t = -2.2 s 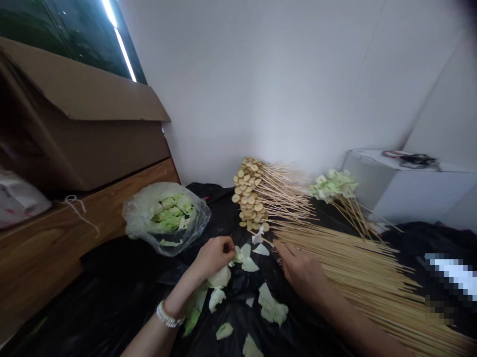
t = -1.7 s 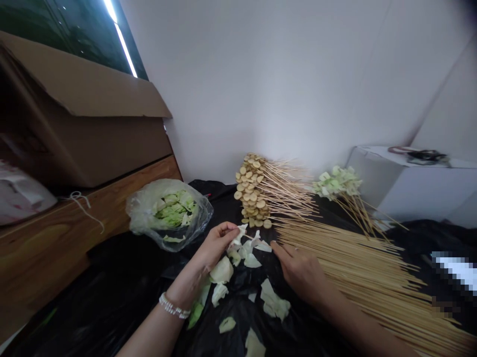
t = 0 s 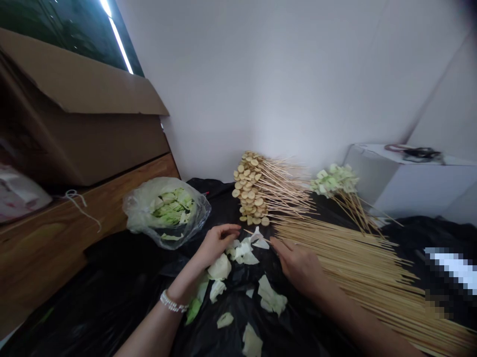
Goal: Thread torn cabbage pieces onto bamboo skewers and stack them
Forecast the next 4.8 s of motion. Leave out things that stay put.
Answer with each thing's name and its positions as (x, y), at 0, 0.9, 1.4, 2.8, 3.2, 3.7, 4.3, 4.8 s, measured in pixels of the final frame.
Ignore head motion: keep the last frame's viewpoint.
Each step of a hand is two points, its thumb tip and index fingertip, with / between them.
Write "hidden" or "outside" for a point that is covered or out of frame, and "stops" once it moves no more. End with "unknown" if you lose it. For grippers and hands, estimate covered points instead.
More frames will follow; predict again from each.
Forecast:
small pale cabbage piece: (235, 242) (238, 230) (243, 231) hidden hidden hidden hidden hidden
pale torn cabbage piece: hidden (233, 253) (233, 253) (241, 256) (244, 242) (240, 228) (234, 226) (242, 226)
left hand: (239, 237)/(242, 230) (237, 232)/(233, 232) (246, 235)/(238, 234) (238, 269)/(251, 264) (243, 238)/(244, 238) (240, 227)/(237, 227) (231, 229)/(228, 227) (237, 227)/(235, 229)

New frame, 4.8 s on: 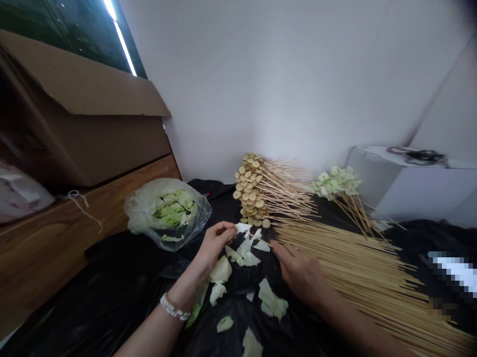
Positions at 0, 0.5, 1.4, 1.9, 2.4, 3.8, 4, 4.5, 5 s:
pale torn cabbage piece: (242, 228) (241, 231) (245, 231) (247, 232) (250, 235) hidden hidden hidden hidden
pale torn cabbage piece: (251, 259) (251, 259) (251, 259) (251, 259) (251, 259) (247, 248) (242, 236) (245, 231) (246, 232)
left hand: (238, 229)/(235, 231) (240, 226)/(240, 230) (245, 233)/(243, 230) (247, 236)/(246, 231) (249, 239)/(250, 233) (241, 252)/(245, 247) (242, 241)/(240, 242) (247, 236)/(246, 233) (245, 236)/(245, 232)

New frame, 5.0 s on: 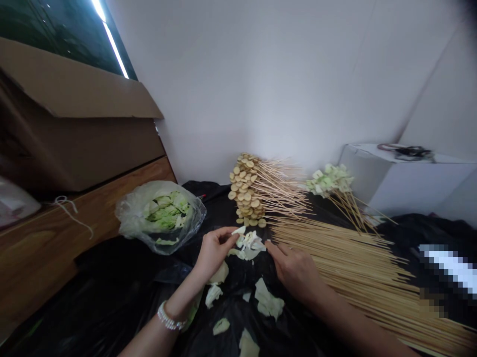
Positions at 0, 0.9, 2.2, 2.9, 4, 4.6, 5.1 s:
small pale cabbage piece: (236, 253) hidden (236, 253) (233, 228) (242, 234) (244, 234) hidden
left hand: (241, 235)/(240, 231) (243, 239)/(240, 239) (227, 253)/(237, 247) (232, 230)/(231, 224) (242, 236)/(242, 232) (244, 236)/(245, 232) (220, 217)/(219, 210)

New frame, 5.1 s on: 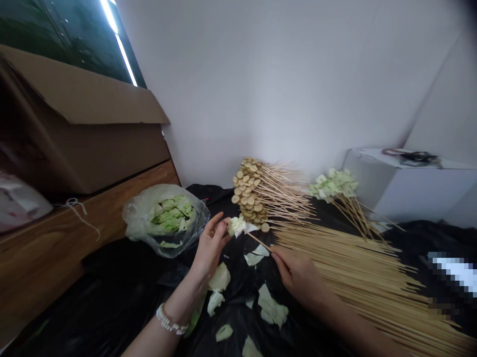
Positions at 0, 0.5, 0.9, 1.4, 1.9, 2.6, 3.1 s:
bamboo skewer with cabbage: (262, 244) (256, 248) (257, 248) (259, 247) (259, 240) (316, 196) (360, 180)
left hand: (224, 222)/(223, 214) (234, 230)/(240, 223) (240, 236)/(245, 228) (242, 236)/(245, 229) (231, 226)/(231, 220) (233, 229)/(234, 223) (231, 230)/(231, 224)
right hand: (276, 255)/(268, 259) (271, 263)/(261, 258) (275, 261)/(263, 251) (277, 259)/(265, 249) (279, 252)/(269, 248) (327, 209)/(319, 202) (367, 193)/(361, 184)

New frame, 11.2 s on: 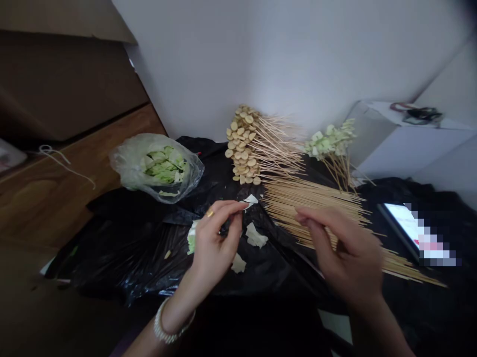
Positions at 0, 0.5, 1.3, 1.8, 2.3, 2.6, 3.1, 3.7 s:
large jagged cabbage piece: (256, 236) (256, 236) (251, 206) (252, 202) (247, 201) (245, 197) stops
thin bamboo skewer: hidden hidden hidden hidden hidden (278, 205) (272, 217) (272, 220)
left hand: (238, 218)/(250, 210) (250, 213)/(255, 211) (252, 206)/(248, 204) (254, 204)/(254, 199) (251, 203)/(252, 201) (248, 201)/(248, 200) (248, 204)/(248, 199) (249, 205)/(243, 204)
right hand: (311, 228)/(298, 218) (261, 242)/(256, 236) (278, 211)/(273, 207) (297, 209)/(293, 211) (300, 209)/(293, 207) (294, 216)/(282, 203) (289, 228)/(277, 218) (287, 231)/(276, 221)

